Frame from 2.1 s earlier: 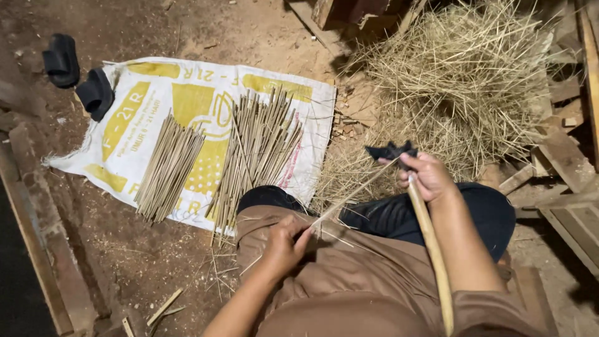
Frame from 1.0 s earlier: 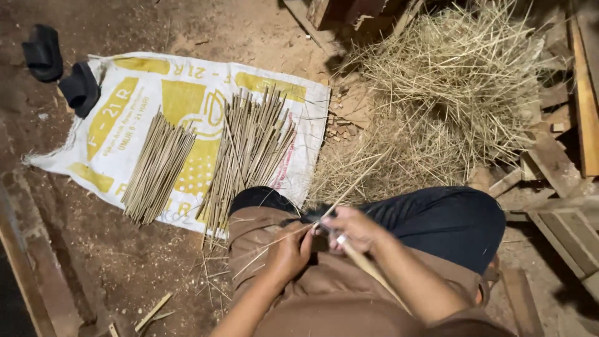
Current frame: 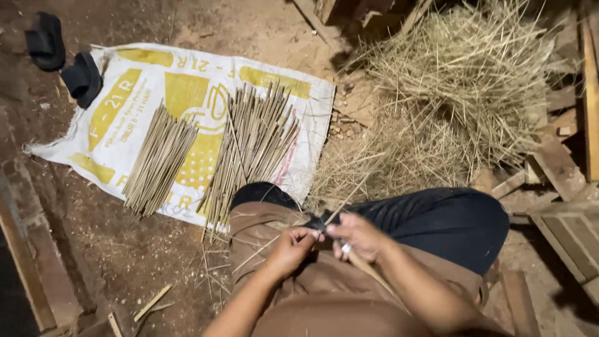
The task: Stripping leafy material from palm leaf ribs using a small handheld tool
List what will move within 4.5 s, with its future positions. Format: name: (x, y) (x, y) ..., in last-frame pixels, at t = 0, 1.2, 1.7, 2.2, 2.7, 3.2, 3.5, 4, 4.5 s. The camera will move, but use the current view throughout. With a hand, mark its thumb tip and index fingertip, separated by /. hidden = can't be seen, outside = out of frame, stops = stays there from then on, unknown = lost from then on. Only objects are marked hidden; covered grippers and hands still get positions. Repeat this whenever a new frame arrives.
knife with long wooden handle: (365, 267) (388, 252) (420, 228) (417, 230) (398, 239) (390, 242) (408, 233) (389, 241) (397, 233)
left hand: (317, 234)/(323, 242) (308, 236)/(314, 235) (304, 236)/(309, 233) (307, 232)/(307, 229) (308, 228)/(306, 227) (308, 230)/(305, 229) (302, 233)/(299, 230) (303, 228)/(301, 228) (297, 230)/(293, 230)
right hand: (327, 231)/(324, 234) (353, 189)/(359, 188) (396, 158)/(406, 159) (389, 157)/(394, 163) (368, 176)/(377, 174) (354, 182)/(358, 182) (378, 169)/(381, 172) (349, 186)/(359, 184) (365, 174)/(375, 174)

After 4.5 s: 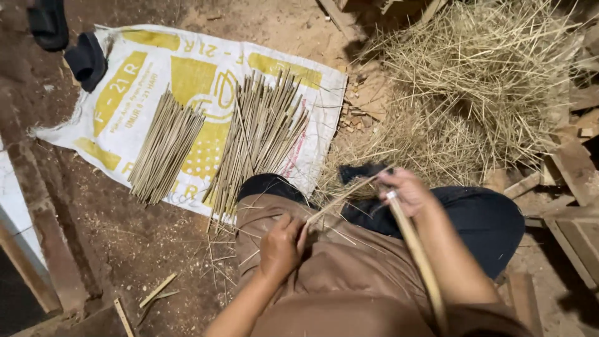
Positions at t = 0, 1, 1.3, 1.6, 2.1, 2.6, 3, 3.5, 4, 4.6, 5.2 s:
knife with long wooden handle: (409, 236) (394, 250) (385, 275) (434, 292) (404, 302) (440, 276) (445, 283) (448, 284) (404, 284) (441, 275) (439, 272)
thin palm rib stick: (349, 193) (347, 196) (343, 223) (363, 237) (363, 249) (306, 196) (338, 201) (391, 209) (403, 210) (387, 215) (381, 219)
left hand: (307, 229)/(302, 228) (309, 218)/(302, 224) (337, 231)/(335, 223) (355, 243)/(353, 240) (360, 253)/(359, 255) (303, 198)/(319, 201) (331, 205)/(335, 202) (310, 206)/(315, 192) (362, 234)/(359, 231) (346, 239)/(345, 235) (347, 242)/(345, 240)
right hand: (378, 174)/(389, 174) (362, 192)/(372, 194) (361, 213)/(371, 216) (424, 216)/(435, 226) (370, 247)/(378, 248) (426, 211)/(433, 217) (438, 200)/(424, 209) (436, 209)/(441, 213) (377, 223)/(388, 223) (424, 199)/(433, 202) (419, 196)/(424, 198)

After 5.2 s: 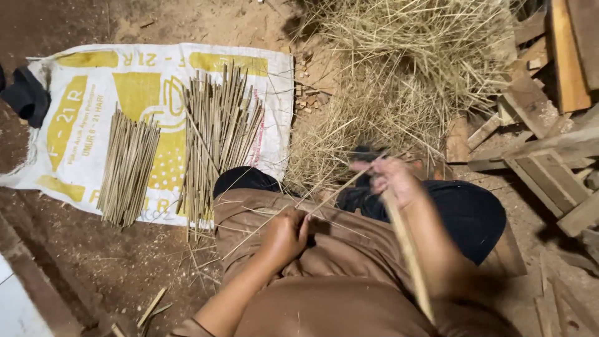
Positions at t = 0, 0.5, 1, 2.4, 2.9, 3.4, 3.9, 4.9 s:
knife with long wooden handle: (401, 232) (388, 236) (369, 247) (375, 253) (382, 242) (387, 243) (391, 237) (410, 232)
thin palm rib stick: (337, 193) (337, 189) (339, 182) (335, 198) (322, 204) (323, 204) (328, 204) (331, 193)
left hand: (307, 222)/(306, 221) (309, 222)/(314, 213) (311, 219)/(313, 214) (314, 219)/(325, 214) (319, 213)/(319, 211) (318, 214)/(319, 217) (321, 216)/(321, 213) (305, 210)/(308, 208)
right hand: (371, 162)/(376, 163) (361, 175)/(368, 175) (335, 190)/(348, 193) (334, 202)/(342, 200) (346, 181)/(355, 182) (355, 185)/(357, 180) (359, 176)/(366, 175) (385, 170)/(389, 169)

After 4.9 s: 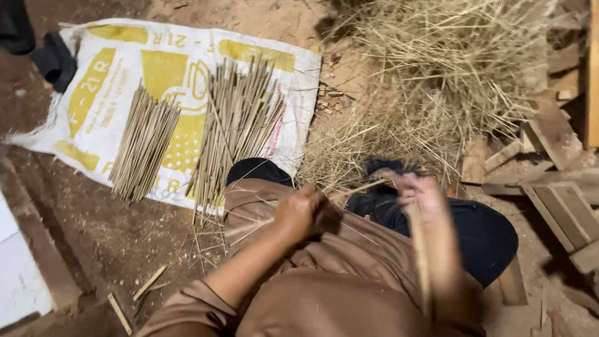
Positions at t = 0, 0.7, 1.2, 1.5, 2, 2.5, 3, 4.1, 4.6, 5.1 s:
knife with long wooden handle: (419, 242) (419, 242) (391, 251) (451, 238) (422, 245) (444, 231) (396, 241) (394, 202) (283, 161) (248, 132)
thin palm rib stick: (346, 192) (368, 186) (374, 184) (378, 187) (373, 184) (374, 180) (361, 177) (285, 183) (208, 172) hidden
left hand: (319, 205)/(322, 203) (331, 226)/(332, 199) (332, 212)/(333, 211) (309, 217)/(309, 222) (311, 213)/(312, 210) (319, 210)/(322, 212) (318, 205)/(316, 204) (245, 220)/(246, 218) (192, 209)/(193, 202) (155, 169)/(152, 167)
right hand: (402, 177)/(407, 177) (408, 168)/(415, 178) (360, 193)/(364, 190) (448, 159)/(455, 162) (396, 172)/(406, 174) (421, 151)/(436, 153) (368, 175)/(378, 176) (370, 144)/(379, 151) (238, 137)/(240, 138) (209, 112)/(209, 112)

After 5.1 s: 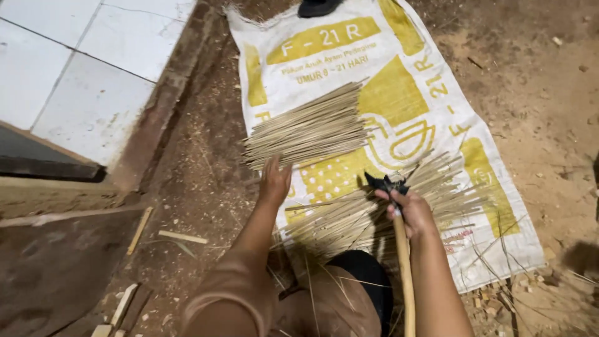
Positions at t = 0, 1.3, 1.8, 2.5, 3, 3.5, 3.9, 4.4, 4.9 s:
knife with long wooden handle: (403, 255) outside outside outside outside outside outside outside outside
left hand: (291, 171)/(291, 165) outside outside outside outside outside outside outside outside
right hand: (392, 192)/(389, 190) outside outside outside outside outside outside outside outside

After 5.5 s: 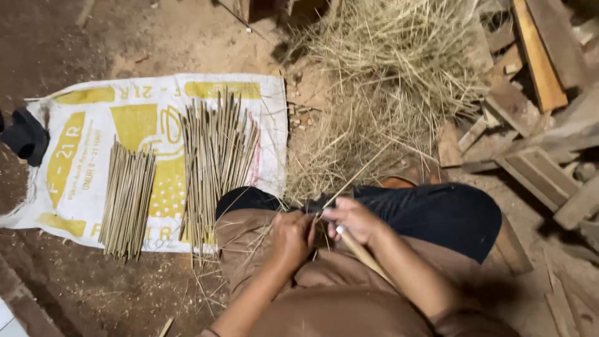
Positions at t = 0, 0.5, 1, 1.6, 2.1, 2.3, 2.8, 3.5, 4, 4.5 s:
knife with long wooden handle: (363, 256) (365, 248) (368, 245) (388, 242) (395, 246) (393, 245) (416, 241) (420, 226) (456, 255) (535, 313)
thin palm rib stick: (351, 181) (343, 181) (337, 184) (323, 198) (245, 195) (261, 197) (346, 187) (346, 189) (403, 201) (515, 246)
left hand: (313, 223)/(317, 217) (303, 223)/(303, 208) (294, 219)/(300, 204) (309, 218)/(308, 212) (245, 198)/(255, 203) (253, 202)/(255, 198) (257, 202)/(259, 184) (307, 227)/(307, 227) (361, 223)/(353, 226) (463, 245)/(464, 243)
right hand: (323, 213)/(331, 211) (326, 200)/(339, 195) (331, 191)/(335, 191) (350, 179)/(356, 178) (375, 185)/(379, 189) (376, 170)/(364, 181) (393, 178)/(397, 180) (409, 153)/(414, 156) (451, 183)/(455, 186) (557, 251)/(550, 249)

